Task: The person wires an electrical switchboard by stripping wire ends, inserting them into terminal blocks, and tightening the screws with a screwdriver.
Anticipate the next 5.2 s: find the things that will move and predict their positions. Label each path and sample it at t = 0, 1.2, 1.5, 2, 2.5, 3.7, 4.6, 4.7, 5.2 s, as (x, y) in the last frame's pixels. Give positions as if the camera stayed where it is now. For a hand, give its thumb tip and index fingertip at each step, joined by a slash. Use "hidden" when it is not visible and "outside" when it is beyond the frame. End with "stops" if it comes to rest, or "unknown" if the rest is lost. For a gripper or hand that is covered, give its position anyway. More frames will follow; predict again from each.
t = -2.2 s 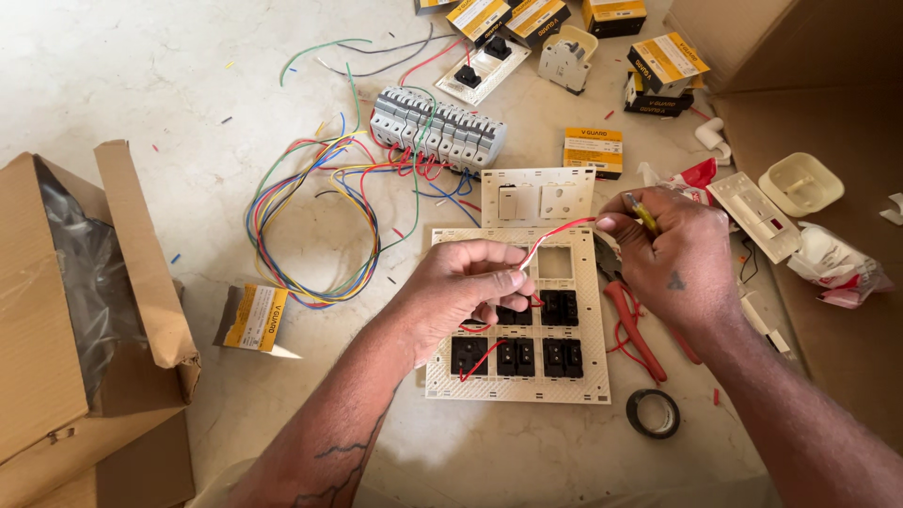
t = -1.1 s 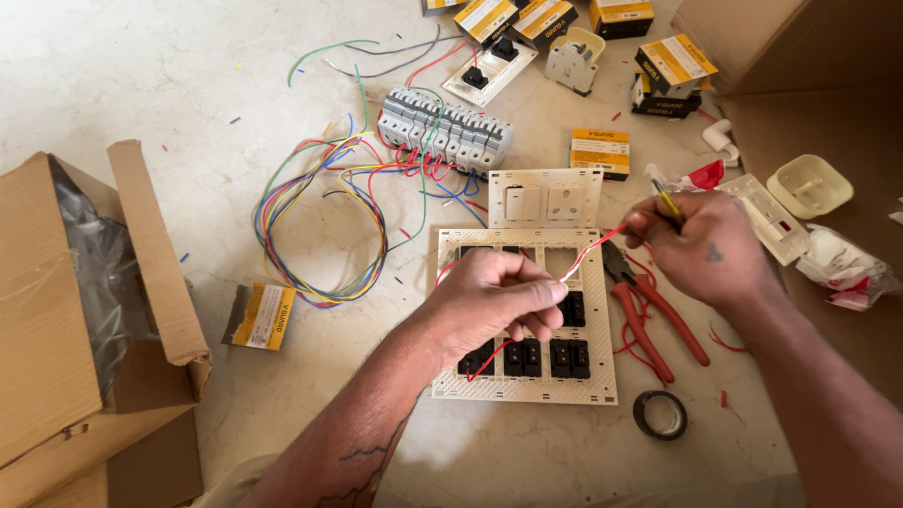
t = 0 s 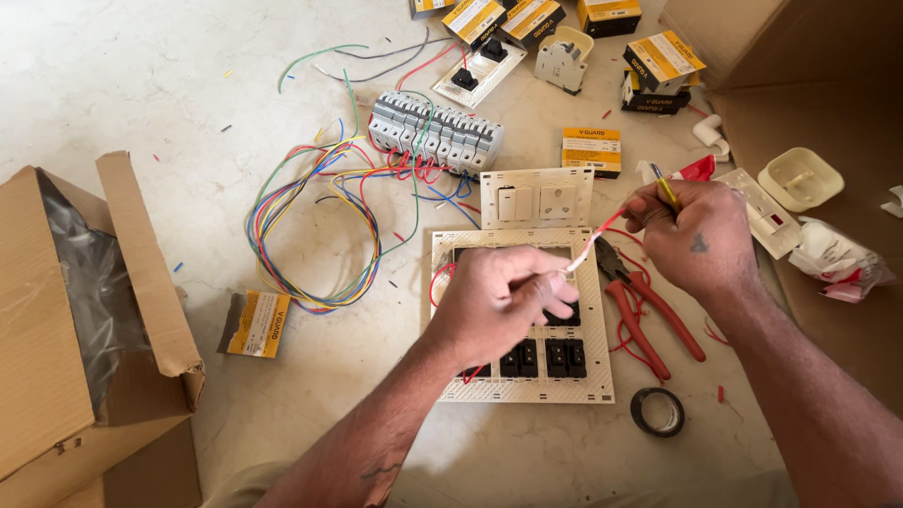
yellow tester screwdriver: (670, 196) (625, 221) (562, 263) (586, 253) (571, 268) (735, 187) (658, 237) (650, 234) (644, 244)
short red wire with long stripped end: (600, 231) (527, 291) (502, 269) (530, 266) (533, 290) (603, 198) hidden hidden hidden
red switchboard jumper wire: (526, 304) (526, 304) (526, 304) (538, 302) (542, 310) (550, 307) (558, 302) (556, 298) (551, 294)
left hand: (550, 278)/(565, 274) (511, 283)/(512, 292) (483, 247)/(486, 248) (522, 286)/(533, 272) (540, 300)/(548, 296) (530, 283)/(535, 276) (536, 282)/(536, 286) (534, 278)/(538, 283) (533, 275)/(534, 273)
right hand: (652, 216)/(634, 212) (630, 218)/(603, 208) (531, 287)/(535, 272) (562, 287)/(551, 263) (532, 299)/(531, 280) (657, 197)/(659, 201) (650, 269)/(653, 261) (644, 266)/(649, 260) (647, 258)/(664, 255)

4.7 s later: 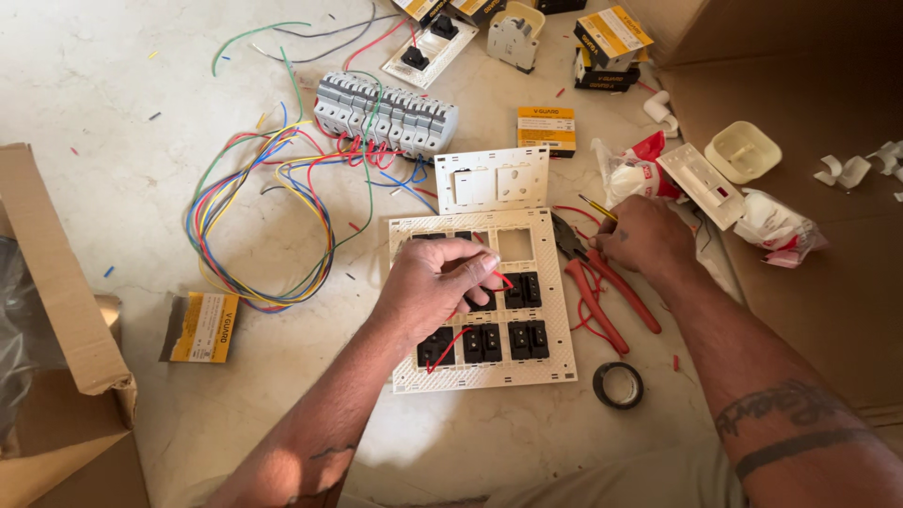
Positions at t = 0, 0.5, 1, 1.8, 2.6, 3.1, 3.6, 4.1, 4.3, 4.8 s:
yellow tester screwdriver: (605, 212) (600, 222) (590, 191) (526, 222) (542, 253) (558, 240) (549, 229) (560, 247) (546, 252) (538, 248)
short red wire piece: hidden hidden (540, 261) (485, 257) (504, 270) (516, 285) (501, 276) (490, 284) stops
red switchboard jumper wire: (502, 279) (496, 275) (468, 278) (458, 288) (476, 288) (489, 289) (482, 276) (469, 274) stops
left hand: (491, 261)/(497, 266) (490, 258)/(492, 256) (482, 224)/(476, 224) (467, 242)/(476, 239) (495, 258)/(498, 268) (510, 271)/(514, 282) (499, 277)/(496, 278) (484, 270)/(483, 270) stops
right hand: (600, 244)/(605, 237) (603, 236)/(619, 232) (534, 228)/(536, 226) (495, 255)/(502, 246) (512, 268)/(507, 250) (522, 275)/(530, 271) (523, 268)/(524, 277) (518, 268)/(516, 281) (509, 273)/(501, 245) (509, 263)/(515, 277)

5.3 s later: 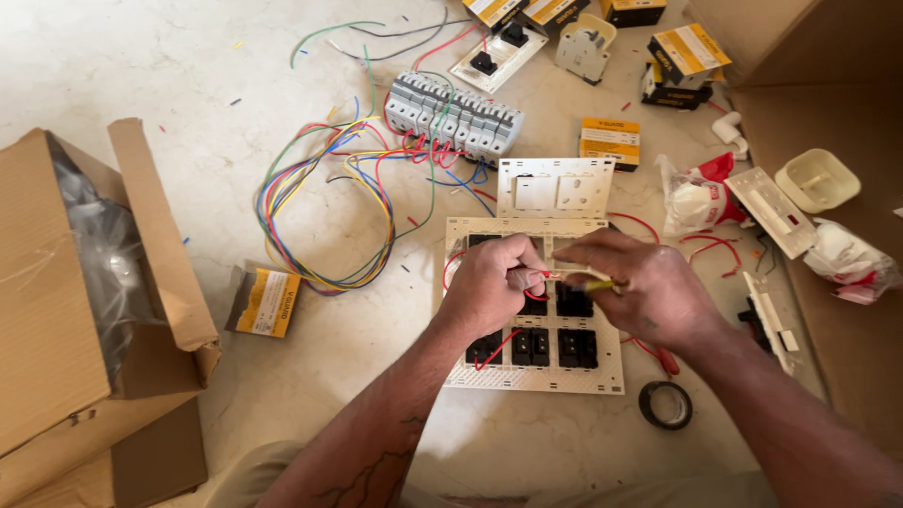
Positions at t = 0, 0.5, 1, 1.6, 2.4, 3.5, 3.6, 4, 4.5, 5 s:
yellow tester screwdriver: (604, 285) (604, 267) (577, 296) (592, 255) (594, 250) (583, 245) (576, 253) (654, 226) (639, 208) (642, 266)
left hand: (534, 273)/(531, 277) (538, 276)/(531, 273) (534, 273)/(533, 275) (530, 269)/(528, 270) (526, 273)/(526, 274) (538, 287)/(531, 291) (541, 289)/(528, 298) (533, 300)/(531, 303) (538, 304)/(538, 313) (546, 307)/(542, 314)
right hand: (585, 288)/(565, 255) (558, 275)/(561, 287) (560, 285)/(553, 261) (562, 268)/(558, 266) (547, 275)/(547, 279) (562, 285)/(578, 299) (563, 291)/(580, 301) (640, 244)/(630, 214) (630, 230)/(630, 232) (645, 287)/(642, 269)

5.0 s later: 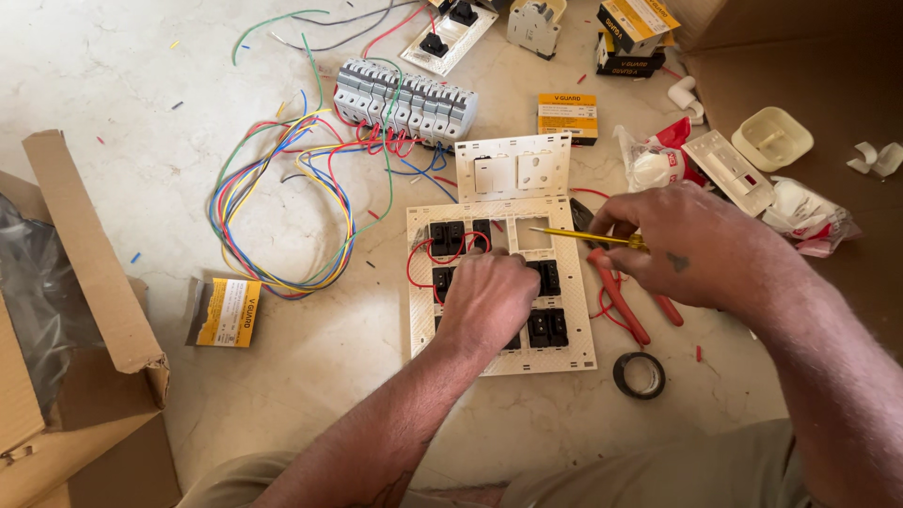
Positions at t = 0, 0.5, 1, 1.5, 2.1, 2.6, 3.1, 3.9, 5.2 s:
yellow tester screwdriver: (604, 238) (604, 248) (585, 263) (575, 262) (564, 269) (547, 266) (537, 271) hidden hidden
left hand: (515, 288)/(512, 296) (512, 289)/(511, 284) (510, 292)/(508, 289) (511, 288)/(515, 288) (509, 288)/(513, 287) (515, 282)/(511, 283) (511, 285)/(509, 291) (518, 283)/(510, 263) (493, 281)/(498, 281)
right hand: (607, 259)/(605, 241) (587, 266)/(602, 240) (576, 277)/(581, 252) (570, 276)/(577, 250) (561, 283)/(556, 255) (543, 266)/(584, 243) (550, 261)/(568, 241) (550, 266)/(569, 243) (542, 270)/(563, 247)

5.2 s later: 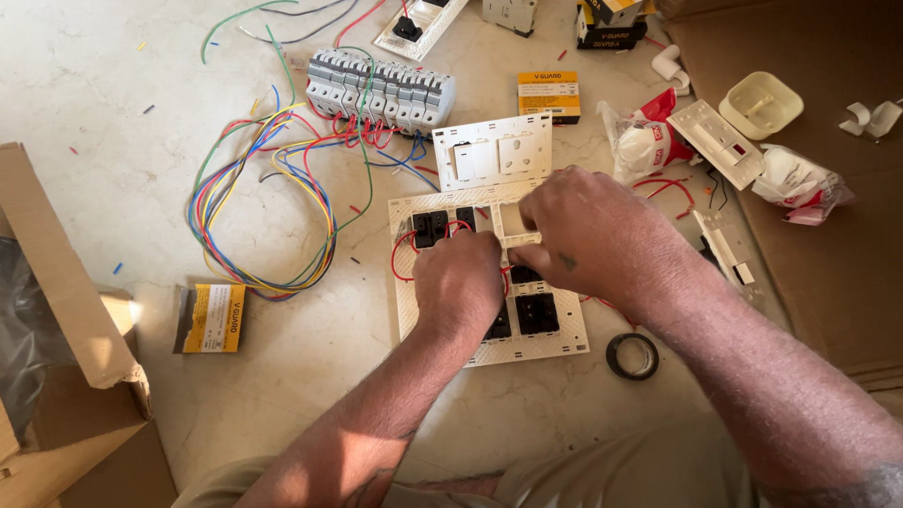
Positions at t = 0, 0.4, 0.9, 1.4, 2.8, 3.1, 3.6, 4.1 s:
short red wire piece: (505, 282) (510, 273) (516, 262) (520, 263) (514, 260) (507, 264) (509, 262) (501, 263)
red switchboard jumper wire: (506, 268) (521, 260) (522, 258) (526, 260) (517, 252) (510, 262) (510, 254) (501, 256)
left hand: (480, 268)/(485, 267) (489, 268)/(499, 267) (493, 264)/(497, 271) (501, 264)/(499, 266) (496, 265)/(500, 263) (499, 270)/(502, 265) (505, 266)/(500, 255) (496, 272)/(496, 266)
right hand: (525, 253)/(546, 229) (534, 248)/(565, 229) (536, 242)/(562, 230) (537, 243)/(561, 223) (534, 246)/(560, 228) (543, 239)/(554, 226) (543, 246)/(541, 225) (548, 247)/(559, 221)

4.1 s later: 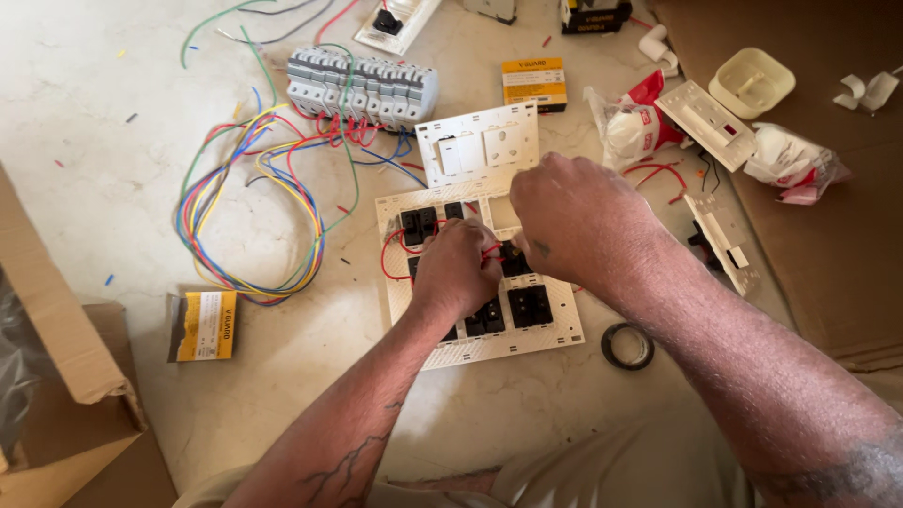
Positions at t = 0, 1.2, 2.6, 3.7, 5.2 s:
short red wire piece: (492, 255) (516, 238) stops
red switchboard jumper wire: (492, 248) (518, 227) (524, 223) stops
left hand: (488, 265)/(488, 258) (509, 249)/(508, 254) (515, 250)/(512, 252) stops
right hand: (535, 238)/(546, 211) (549, 236)/(551, 203) (551, 231)/(568, 205) (563, 229)/(573, 219) (558, 224)/(559, 213)

